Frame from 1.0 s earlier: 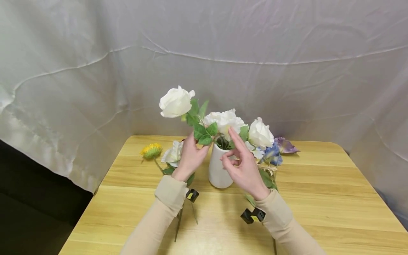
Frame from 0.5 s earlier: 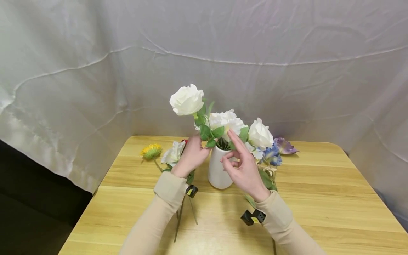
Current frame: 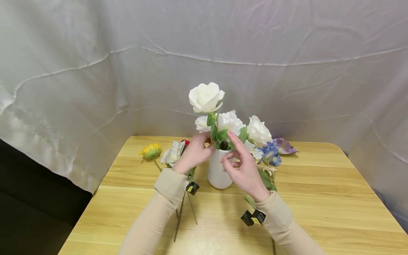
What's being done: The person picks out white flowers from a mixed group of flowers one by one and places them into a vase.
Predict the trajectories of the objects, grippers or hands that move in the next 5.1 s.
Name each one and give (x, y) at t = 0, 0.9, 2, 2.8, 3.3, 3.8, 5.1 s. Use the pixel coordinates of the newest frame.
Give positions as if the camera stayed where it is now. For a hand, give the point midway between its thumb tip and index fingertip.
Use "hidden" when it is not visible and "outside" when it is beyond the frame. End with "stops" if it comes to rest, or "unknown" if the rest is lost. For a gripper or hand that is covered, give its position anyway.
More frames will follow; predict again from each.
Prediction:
white rose with green leaves: (207, 99) (194, 116) (207, 109) (213, 112) (212, 115) stops
left hand: (218, 140) (216, 138) (219, 134) (220, 135) (221, 135) (209, 143) (187, 177)

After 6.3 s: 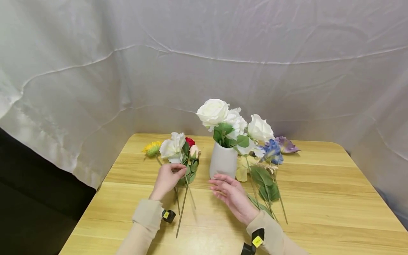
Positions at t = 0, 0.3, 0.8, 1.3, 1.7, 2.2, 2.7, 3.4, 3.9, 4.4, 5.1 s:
white iris with yellow streaks: (173, 148) (170, 133) (159, 112) (164, 86) (179, 72) (213, 82) (218, 94) (203, 108) (210, 112) (208, 120) (208, 120)
left hand: (188, 169) (184, 162) (180, 145) (189, 128) (206, 117) (223, 120) (224, 126) (215, 134) (220, 138) (215, 142) (208, 166)
right hand: (216, 181) (220, 180) (233, 175) (244, 165) (243, 165) (243, 167) (243, 167) (244, 168) (243, 169) (244, 171) (258, 178)

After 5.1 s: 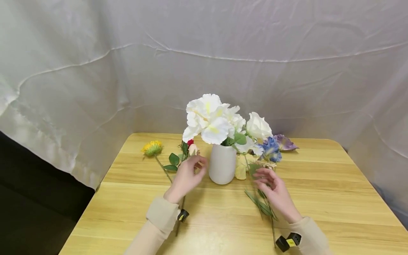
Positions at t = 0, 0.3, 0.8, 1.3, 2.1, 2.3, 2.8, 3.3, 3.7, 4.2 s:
white iris with yellow streaks: (249, 146) (249, 146) (249, 146) (249, 146) (249, 146) (249, 147) (248, 146) (250, 145) (260, 140) (283, 112)
left hand: (207, 165) (215, 176) (223, 184) (223, 186) (223, 187) (223, 186) (224, 186) (222, 179) (218, 168) (213, 158)
right hand: (257, 176) (255, 178) (244, 174) (243, 174) (246, 172) (247, 170) (249, 165) (247, 164) (250, 159) (266, 142)

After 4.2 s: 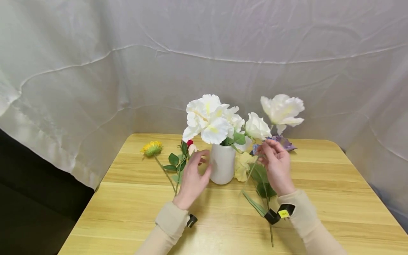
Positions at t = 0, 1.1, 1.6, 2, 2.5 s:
white iris with yellow streaks: (282, 113) (338, 107) (300, 118) (272, 110) (245, 124)
right hand: (264, 142) (274, 127) (252, 133) (242, 134) (229, 144)

